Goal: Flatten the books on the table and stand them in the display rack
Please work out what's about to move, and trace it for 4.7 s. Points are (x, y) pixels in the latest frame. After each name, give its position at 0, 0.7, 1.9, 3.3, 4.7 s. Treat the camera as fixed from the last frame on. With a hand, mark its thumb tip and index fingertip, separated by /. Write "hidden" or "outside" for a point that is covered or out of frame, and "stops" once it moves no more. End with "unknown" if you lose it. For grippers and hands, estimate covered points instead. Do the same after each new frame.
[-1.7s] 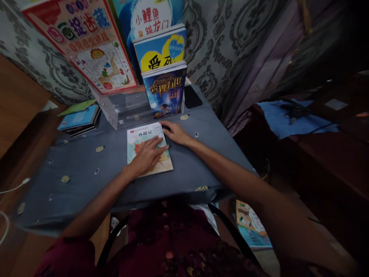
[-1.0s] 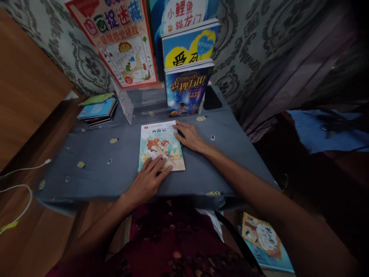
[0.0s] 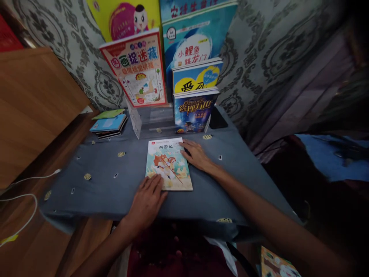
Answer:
white illustrated Journey to the West book: (168, 163) (157, 170) (148, 164) (143, 163) (143, 166)
left hand: (166, 192)/(166, 180) (159, 150)/(156, 150) (168, 166)/(166, 165) (155, 188)/(159, 174) (158, 155)/(161, 147)
right hand: (180, 151)/(177, 144) (181, 145)/(177, 142) (184, 150)/(175, 147) (161, 159)/(155, 150) (156, 188)/(156, 160)

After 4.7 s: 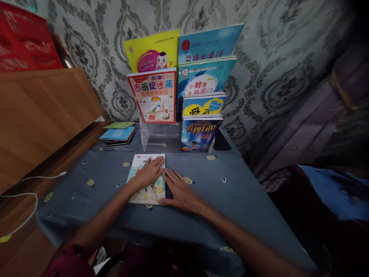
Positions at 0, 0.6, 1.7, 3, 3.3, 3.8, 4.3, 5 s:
white illustrated Journey to the West book: (147, 178) (148, 177) (148, 180) (159, 167) (159, 168) (156, 165) (154, 162) (154, 90)
left hand: (162, 169)/(165, 161) (140, 178)/(143, 169) (135, 162)/(137, 164) (141, 157)/(149, 155) (141, 158)/(150, 157) (138, 158)/(143, 159) (137, 157)/(140, 160) (132, 80)/(139, 83)
right hand: (158, 202)/(160, 173) (144, 186)/(145, 172) (151, 177)/(158, 165) (172, 161)/(175, 147) (173, 159)/(174, 147) (175, 167)/(173, 170) (174, 163)/(171, 157) (173, 86)/(171, 86)

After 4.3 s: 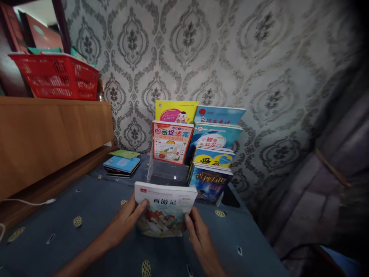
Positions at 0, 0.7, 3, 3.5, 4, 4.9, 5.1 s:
white illustrated Journey to the West book: (163, 211) (175, 138) (171, 138) (172, 143) stops
left hand: (147, 202)/(148, 204) (161, 128)/(162, 128) (157, 142)/(155, 131) (155, 136)/(156, 133) (156, 136)/(155, 132) (155, 139)/(155, 138) (155, 138)/(155, 138)
right hand: (185, 217)/(181, 207) (193, 139)/(190, 138) (193, 134)/(189, 119) (191, 139)/(189, 125) (190, 138)/(190, 126) (179, 157)/(183, 148) (179, 158)/(183, 149)

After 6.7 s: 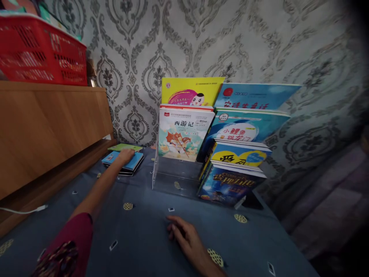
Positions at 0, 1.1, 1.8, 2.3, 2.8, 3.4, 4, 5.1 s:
small green paperback with a boy on the cover: (125, 147) (122, 226) (151, 268) outside outside outside outside outside
left hand: (133, 155)/(133, 153) (113, 225)/(119, 209) (131, 246)/(135, 218) (174, 261)/(173, 230) (162, 225)/(167, 208) (164, 225)/(170, 211) (187, 234)/(192, 219) outside
right hand: (172, 224)/(165, 217) (169, 226)/(162, 221) (172, 238)/(163, 228) (197, 244)/(189, 228) (168, 231)/(162, 213) (193, 237)/(191, 215) (208, 225)/(196, 208) (200, 230)/(195, 210)

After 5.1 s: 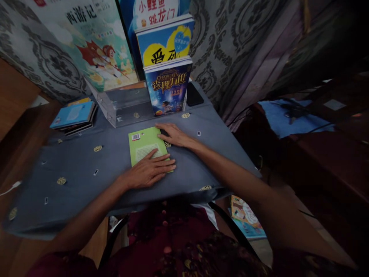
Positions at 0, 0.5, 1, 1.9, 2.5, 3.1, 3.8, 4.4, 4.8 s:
small green paperback with a boy on the cover: (149, 151) (150, 153) (149, 153) (148, 153) (148, 154) (153, 173) (139, 133) (147, 144) (148, 144)
left hand: (164, 173)/(178, 168) (142, 147)/(147, 137) (131, 158)/(138, 148) (136, 187)/(146, 179) (142, 184)/(144, 165) (135, 200)/(149, 189) (118, 135)/(123, 129) (129, 139)/(129, 136) (129, 134)/(132, 127)
right hand: (157, 135)/(153, 125) (158, 136)/(153, 126) (158, 137)/(153, 126) (149, 167)/(139, 157) (161, 181)/(147, 162) (176, 198)/(157, 194) (156, 136)/(154, 139) (160, 139)/(158, 136) (137, 141)/(128, 134)

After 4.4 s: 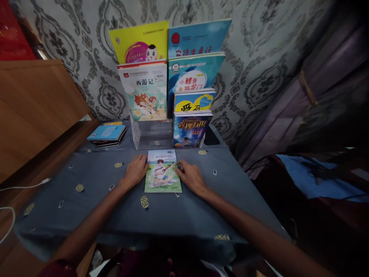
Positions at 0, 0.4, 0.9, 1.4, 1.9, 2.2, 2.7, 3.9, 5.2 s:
left hand: (148, 163)/(149, 159) (148, 158)/(152, 152) (150, 157)/(153, 153) (148, 167)/(153, 161) (150, 174)/(155, 168) (165, 160)/(169, 157) (173, 174)/(180, 171) (157, 200)/(166, 194) (173, 180)/(170, 179)
right hand: (176, 168)/(175, 166) (154, 165)/(148, 157) (173, 159)/(168, 152) (174, 158)/(168, 152) (174, 158)/(168, 152) (175, 154)/(169, 148) (173, 155)/(169, 149) (170, 161)/(168, 150) (188, 159)/(182, 157)

